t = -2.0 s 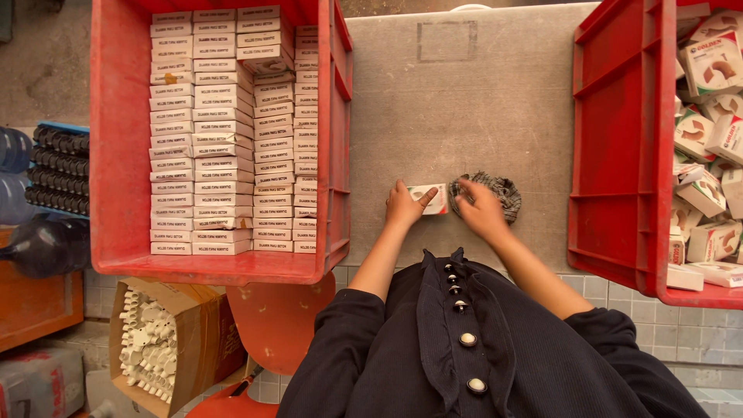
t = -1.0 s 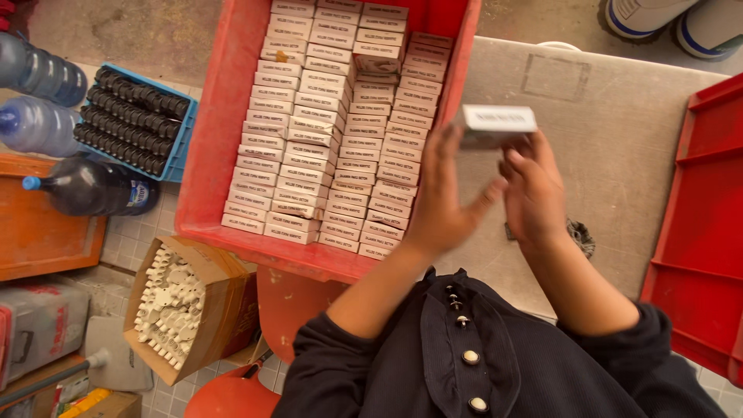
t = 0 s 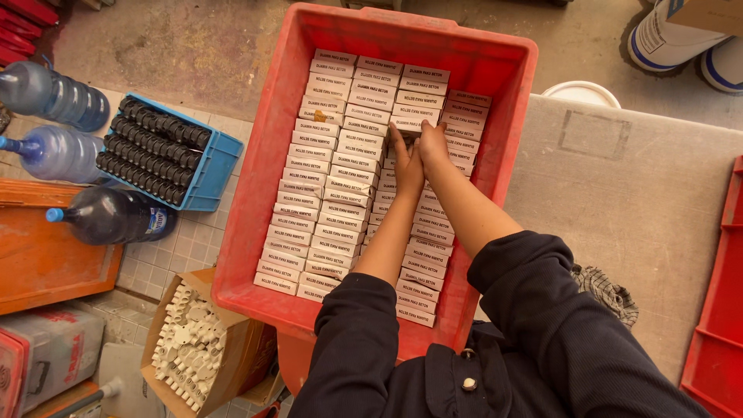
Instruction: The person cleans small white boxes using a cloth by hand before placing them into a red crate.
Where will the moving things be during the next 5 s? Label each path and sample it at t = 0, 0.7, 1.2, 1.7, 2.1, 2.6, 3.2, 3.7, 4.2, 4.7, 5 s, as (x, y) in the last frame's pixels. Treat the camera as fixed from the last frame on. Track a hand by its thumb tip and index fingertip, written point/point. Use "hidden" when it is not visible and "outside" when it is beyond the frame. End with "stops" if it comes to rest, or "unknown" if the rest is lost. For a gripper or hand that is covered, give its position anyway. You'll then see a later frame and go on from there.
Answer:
small white box: outside outside outside outside outside outside outside outside outside (529, 284) (532, 290)
left hand: (417, 141)/(389, 124) (429, 153)/(399, 119) (423, 152)/(394, 123) (564, 129)/(552, 99) outside outside outside outside outside (540, 311)/(509, 292) (532, 324)/(535, 267)
right hand: (421, 120)/(445, 125) (431, 136)/(439, 123) (431, 134)/(442, 122) (571, 143)/(560, 130) outside outside outside outside outside (551, 286)/(545, 263) (565, 304)/(560, 275)

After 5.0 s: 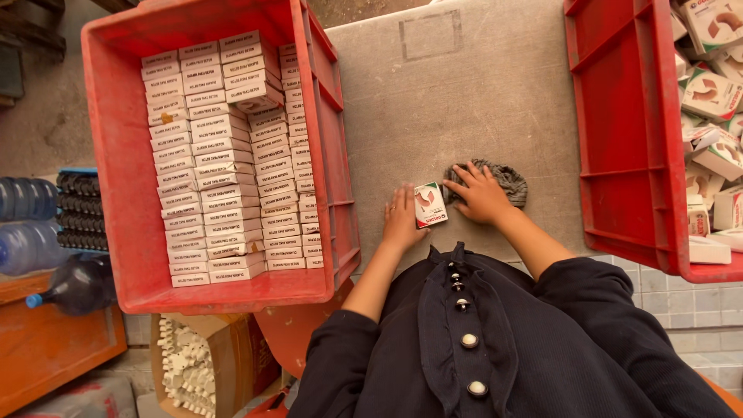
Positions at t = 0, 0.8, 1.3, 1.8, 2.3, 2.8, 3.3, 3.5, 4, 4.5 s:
small white box: (428, 204) (456, 192) (457, 194) (456, 191) (455, 191) (455, 193) (456, 194) (456, 205) (449, 196) (441, 189)
gray striped cloth: (492, 186) (456, 202) (450, 207) (449, 204) (447, 205) (447, 213) (452, 208) (456, 183) (487, 193) (445, 205)
left hand: (428, 232)/(411, 183) (454, 220)/(439, 166) (449, 218)/(438, 168) (449, 219)/(435, 166) (449, 218)/(433, 165) (448, 218)/(432, 167) (450, 221)/(435, 167) (452, 224)/(435, 167) (447, 222)/(436, 165) (443, 222)/(427, 159)
right hand: (456, 205)/(444, 181) (464, 224)/(450, 209) (469, 227)/(448, 215) (468, 224)/(442, 214) (466, 224)/(441, 211) (466, 226)/(444, 215) (467, 220)/(443, 216) (475, 197)/(444, 183) (514, 200)/(484, 187) (463, 208)/(432, 200)

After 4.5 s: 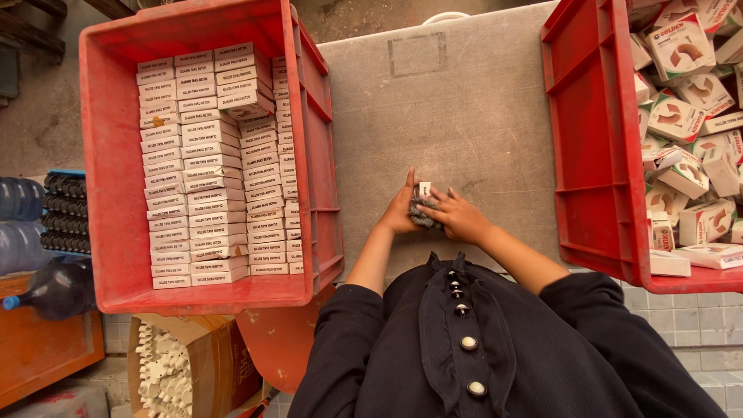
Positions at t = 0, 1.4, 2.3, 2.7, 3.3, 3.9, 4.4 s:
small white box: (424, 196) (423, 197) (429, 212) (431, 208) (425, 206) (427, 226) (432, 224)
gray striped cloth: (427, 211) (433, 214) (432, 201) (459, 204) (440, 215) stops
left hand: (427, 230)/(412, 168) (427, 225)/(408, 168) (437, 230)/(424, 176) (433, 234)/(430, 176) (422, 231)/(410, 179) (429, 247)/(418, 186) (430, 243)/(410, 188)
right hand: (446, 216)/(416, 207) (442, 224)/(416, 219) (448, 207)/(423, 192) (480, 209)/(456, 194) (444, 231)/(425, 228) (441, 227)/(420, 215) (442, 215)/(424, 209)

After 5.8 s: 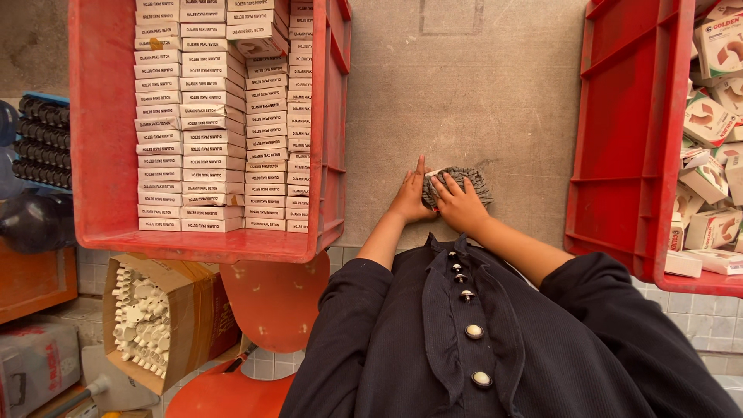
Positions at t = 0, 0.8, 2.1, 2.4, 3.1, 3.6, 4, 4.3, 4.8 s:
gray striped cloth: (456, 187) (468, 170) (440, 166) (442, 190) (444, 160) (481, 184) (454, 169) (462, 191) (467, 187)
left hand: (435, 215)/(420, 156) (434, 217)/(420, 156) (436, 208)/(419, 141) (437, 207)/(419, 142) (439, 205)/(417, 141) (439, 209)/(433, 141) (430, 214)/(421, 152) stops
right hand: (441, 203)/(434, 193) (453, 175)/(448, 158) (461, 173)/(436, 154) (453, 199)/(433, 197) (446, 165)/(430, 156) (499, 192)/(480, 178) (466, 189)/(436, 168) (459, 215)/(432, 212) (456, 218)/(431, 209)

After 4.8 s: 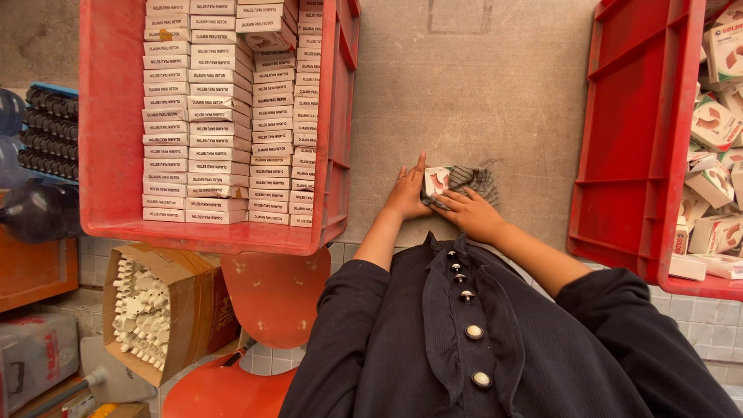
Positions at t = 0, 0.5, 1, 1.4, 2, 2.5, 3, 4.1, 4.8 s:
small white box: (438, 183) (446, 162) (306, 79) (248, 47) (269, 44) (261, 45) stops
small white box: (727, 52) (727, 52) hidden hidden hidden hidden hidden (718, 57) (706, 22)
gray striped cloth: (470, 187) (520, 177) stops
left hand: (433, 211)/(423, 152) (451, 192)/(425, 145) (305, 121)/(246, 84) (236, 49)/(233, 49) (257, 55)/(243, 35) (265, 66)/(248, 40) outside outside/(742, 13) (714, 39)/outside
right hand: (459, 217)/(434, 208) (476, 177)/(470, 175) (331, 79)/(330, 61) (244, 25)/(260, 28) (253, 18)/(291, 29) outside/(256, 2) outside outside/(711, 78) outside

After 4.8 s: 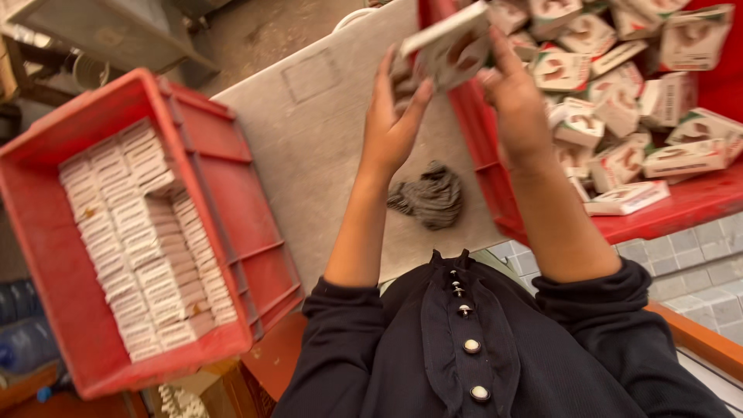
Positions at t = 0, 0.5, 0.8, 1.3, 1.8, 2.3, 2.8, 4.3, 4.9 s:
small white box: (447, 49) (356, 236) (350, 241) (353, 238) (349, 240) (345, 234) (345, 233) (350, 233) (354, 236)
gray striped cloth: (428, 195) (428, 195) (415, 193) (378, 214) (381, 223) (375, 228) (375, 227) (383, 218) (381, 213)
left hand: (427, 85)/(394, 48) (365, 269)/(350, 247) (342, 268)/(333, 218) (359, 257)/(341, 213) (358, 261)/(332, 212) (358, 257)/(327, 212) (355, 257)/(327, 212) (360, 258)/(329, 208) (366, 252)/(331, 199)
right hand: (480, 74)/(491, 28) (354, 219)/(353, 204) (392, 217)/(404, 179) (371, 240)/(344, 220) (373, 245)/(341, 231) (369, 258)/(344, 254) (374, 262)/(348, 257) (385, 229)/(361, 219) (391, 232)/(349, 223)

